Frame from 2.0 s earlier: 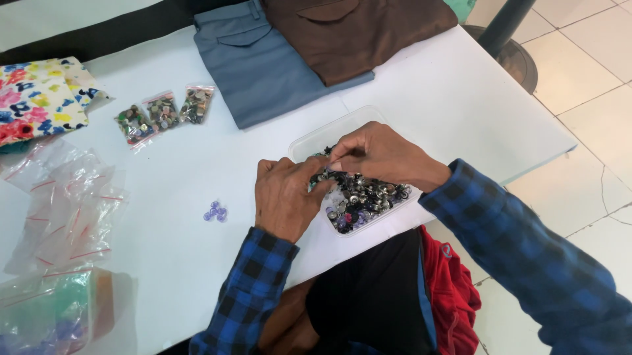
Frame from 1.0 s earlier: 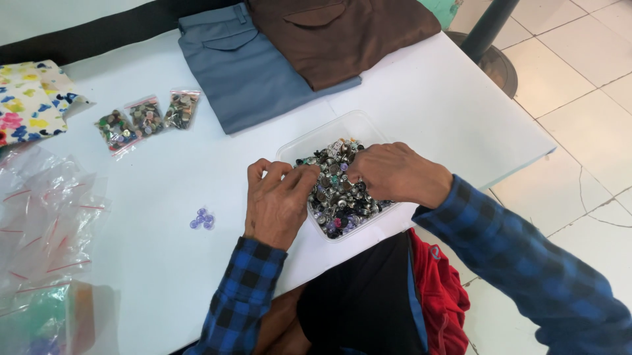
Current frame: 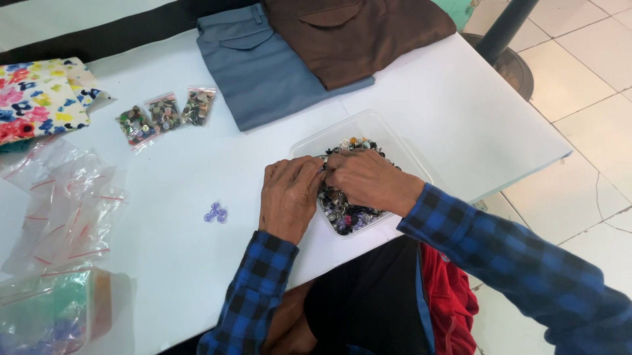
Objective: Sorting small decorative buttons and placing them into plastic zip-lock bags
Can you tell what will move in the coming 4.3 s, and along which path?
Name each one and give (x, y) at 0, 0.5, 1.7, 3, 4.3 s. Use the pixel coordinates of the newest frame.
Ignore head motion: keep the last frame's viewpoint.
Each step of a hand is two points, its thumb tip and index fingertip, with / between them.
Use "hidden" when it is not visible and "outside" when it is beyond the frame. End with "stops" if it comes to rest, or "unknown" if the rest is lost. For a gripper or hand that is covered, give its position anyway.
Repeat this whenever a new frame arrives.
small purple buttons: (215, 213) (215, 213) (215, 213) (207, 224) (214, 230)
left hand: (322, 172)/(322, 164) (323, 173)/(322, 163) (323, 179)/(321, 184) (219, 230)/(207, 207) (213, 251)/(205, 230)
right hand: (345, 179)/(340, 185) (338, 183)/(337, 185) (336, 184)/(327, 173) (208, 210)/(199, 206) (243, 233)/(211, 211)

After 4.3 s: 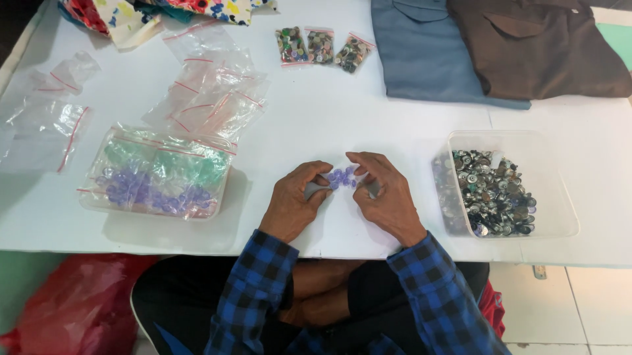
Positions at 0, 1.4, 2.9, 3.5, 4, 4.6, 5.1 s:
small clear zip-lock bag: hidden (223, 118) (327, 94) (332, 93) (329, 92) (330, 89) (327, 83)
left hand: (328, 191)/(332, 169) (308, 168)/(296, 151) (318, 97)/(300, 78) (341, 95)/(335, 80) (322, 93)/(324, 89) (319, 94)/(321, 85) (319, 101)/(328, 93)
right hand: (365, 188)/(349, 155) (216, 106)/(215, 109) (345, 90)/(347, 84) (340, 84)/(336, 76) (333, 89)/(331, 81) (346, 95)/(331, 91) (334, 99)/(329, 91)

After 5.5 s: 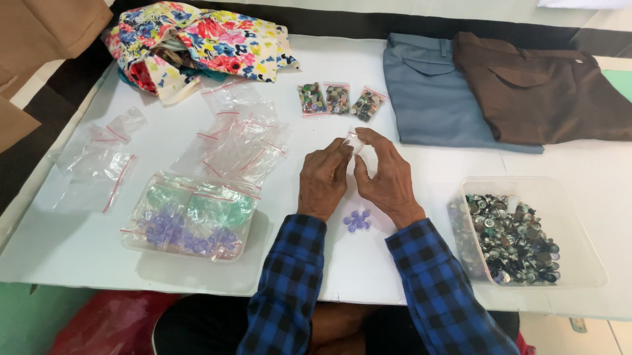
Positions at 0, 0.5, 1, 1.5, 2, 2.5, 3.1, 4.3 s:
small clear zip-lock bag: (353, 144) (347, 151) (345, 165) (348, 185) (330, 216) (334, 222) (334, 227) (328, 222)
left hand: (345, 156)/(352, 151) (348, 159)/(345, 156) (338, 174)/(340, 172) (331, 177)/(337, 175) (322, 210)/(328, 195) (328, 216)/(337, 209) (326, 216)/(330, 213) (320, 212)/(321, 216)
right hand: (359, 156)/(359, 137) (355, 153)/(352, 146) (350, 161)/(354, 143) (360, 171)/(351, 166) (369, 234)/(360, 216) (376, 225)/(368, 218) (354, 216)/(340, 204) (371, 227)/(365, 218)

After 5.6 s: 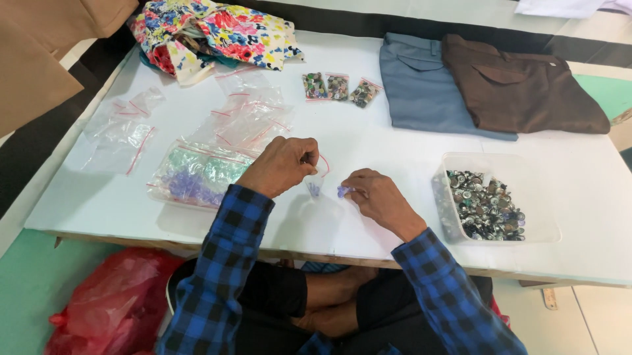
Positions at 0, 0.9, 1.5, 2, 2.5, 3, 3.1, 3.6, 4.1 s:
small purple buttons: (344, 191) (322, 191) (310, 190) (318, 191) (327, 181) (337, 185) (338, 186) (334, 185) (333, 183)
small clear zip-lock bag: (316, 177) (320, 181) (310, 179) (318, 179) (325, 173) (331, 175) stops
left hand: (310, 170)/(309, 171) (312, 170)/(312, 170) (301, 169)/(300, 171) (308, 172)/(308, 172) (320, 166)/(315, 163) (327, 153)/(315, 154) (326, 154)/(315, 156) (328, 151)/(315, 154) (335, 167)/(331, 159)
right hand: (351, 193)/(342, 184) (332, 164)/(324, 157) (336, 191)/(330, 187) (327, 163)/(317, 154) (335, 175)/(330, 146) (333, 173)/(331, 156) (333, 171)/(330, 160) (330, 164)/(327, 155) (336, 155)/(333, 152)

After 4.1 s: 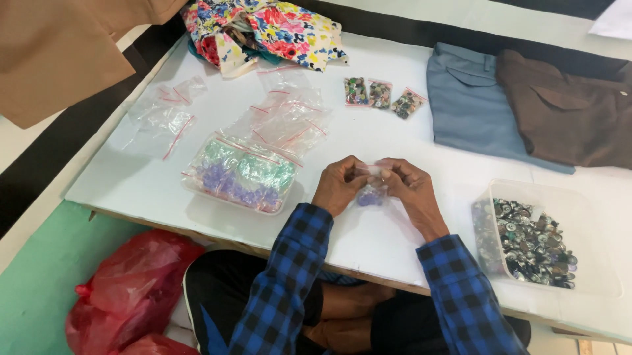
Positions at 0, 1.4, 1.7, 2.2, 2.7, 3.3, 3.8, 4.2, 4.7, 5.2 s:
small clear zip-lock bag: hidden hidden hidden hidden hidden hidden (298, 144) (333, 145) (353, 156) (375, 146)
left hand: (372, 180)/(369, 172) (232, 165)/(215, 156) (225, 173)/(199, 153) (241, 176)/(219, 152) (244, 178)/(221, 150) (230, 179)/(210, 150) (325, 216)/(324, 205) (342, 162)/(330, 152) (349, 153)/(331, 145) (371, 140)/(357, 129)
right hand: (379, 171)/(375, 166) (264, 154)/(261, 141) (251, 150)/(250, 124) (245, 168)/(235, 148) (243, 160)/(236, 143) (259, 141)/(251, 128) (308, 146)/(299, 139) (344, 136)/(338, 129) (381, 150)/(371, 145) (390, 147)/(387, 145)

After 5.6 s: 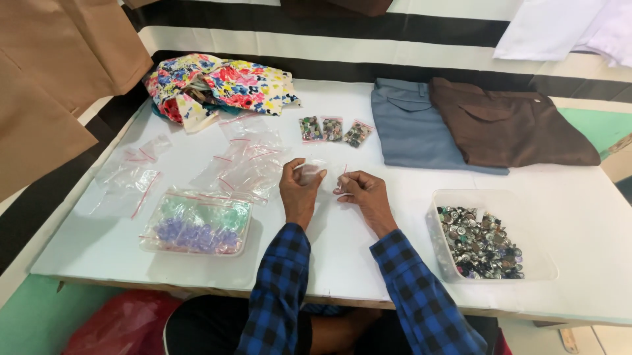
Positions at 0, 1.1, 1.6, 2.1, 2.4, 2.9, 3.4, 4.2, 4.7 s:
small clear zip-lock bag: (326, 175) (335, 176) (332, 179) (337, 175) (338, 174) (340, 192) (346, 203) (380, 205) (380, 220)
left hand: (325, 172)/(304, 161) (330, 176)/(325, 171) (322, 182)/(334, 171) (336, 184)/(333, 182) (340, 181)/(334, 181) (331, 186)/(333, 185) (342, 193)/(347, 195) (375, 197)/(377, 200) (380, 210)/(380, 208)
right hand: (341, 179)/(339, 179) (344, 180)/(349, 172) (342, 183)/(335, 173) (349, 177)/(344, 172) (348, 178)/(345, 176) (345, 188)/(345, 183) (352, 203)/(346, 198) (367, 220)/(385, 187) (452, 210)/(441, 204)

